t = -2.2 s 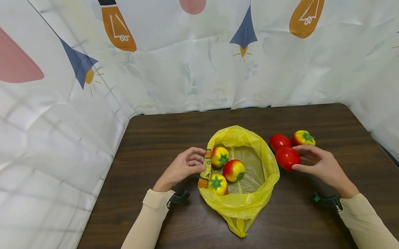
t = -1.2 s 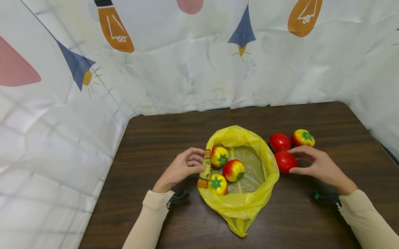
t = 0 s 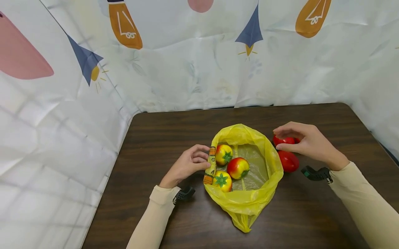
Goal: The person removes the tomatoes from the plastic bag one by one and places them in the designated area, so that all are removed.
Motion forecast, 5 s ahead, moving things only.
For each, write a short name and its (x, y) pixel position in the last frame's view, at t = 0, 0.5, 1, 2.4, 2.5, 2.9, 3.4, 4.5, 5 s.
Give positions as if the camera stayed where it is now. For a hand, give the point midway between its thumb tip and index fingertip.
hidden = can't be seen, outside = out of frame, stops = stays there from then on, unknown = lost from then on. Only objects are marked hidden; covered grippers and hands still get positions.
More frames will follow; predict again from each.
red and yellow toy tomato: (238, 168) (238, 168) (238, 168) (239, 171) (239, 169) (242, 164) (247, 155) (278, 143) (292, 143)
right hand: (273, 142) (249, 144) (234, 156) (234, 167) (235, 167) (239, 163) (246, 154) (279, 143) (294, 143)

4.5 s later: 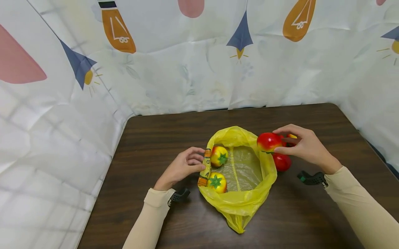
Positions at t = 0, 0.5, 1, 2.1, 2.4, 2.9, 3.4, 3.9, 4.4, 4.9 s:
red and yellow toy tomato: (269, 142) (283, 142) (294, 144) (301, 155) stops
right hand: (271, 142) (285, 142) (296, 145) (302, 157) (302, 158) (305, 155) (301, 146) (281, 138) (263, 134) (244, 135)

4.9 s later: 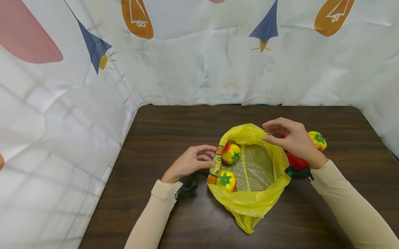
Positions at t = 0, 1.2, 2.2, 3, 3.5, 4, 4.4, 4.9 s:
red and yellow toy tomato: (231, 154) (232, 155) (233, 159) (232, 160) (235, 159) (241, 154) (251, 148) (271, 140)
right hand: (260, 134) (230, 147) (228, 156) (228, 159) (231, 158) (239, 154) (251, 148) (272, 140)

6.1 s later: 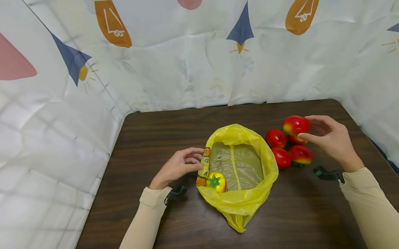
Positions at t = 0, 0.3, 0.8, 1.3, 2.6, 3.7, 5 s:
red and yellow toy tomato: (296, 126) (305, 124) (317, 125) (323, 126) (319, 133) (316, 136) (316, 136)
right hand: (300, 127) (309, 126) (321, 127) (327, 127) (320, 134) (312, 126) (245, 140)

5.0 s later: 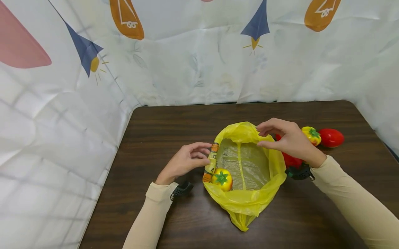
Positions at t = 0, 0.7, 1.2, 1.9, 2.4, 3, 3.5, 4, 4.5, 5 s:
red and yellow toy tomato: (222, 180) (222, 180) (222, 180) (222, 180) (221, 180) (221, 179) (223, 176) (229, 171) (237, 166) (252, 156)
right hand: (255, 139) (230, 157) (224, 166) (220, 175) (217, 179) (217, 178) (220, 174) (226, 170) (234, 164) (252, 155)

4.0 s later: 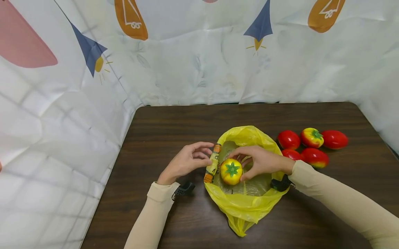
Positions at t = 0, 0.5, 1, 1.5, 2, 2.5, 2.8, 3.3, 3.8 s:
red and yellow toy tomato: (231, 172) (240, 167) (255, 157) (276, 147) (297, 139) (320, 138) (331, 140) (342, 146) (345, 154)
right hand: (228, 170) (237, 164) (254, 156) (276, 146) (298, 139) (323, 139) (334, 141) (343, 147) (348, 155)

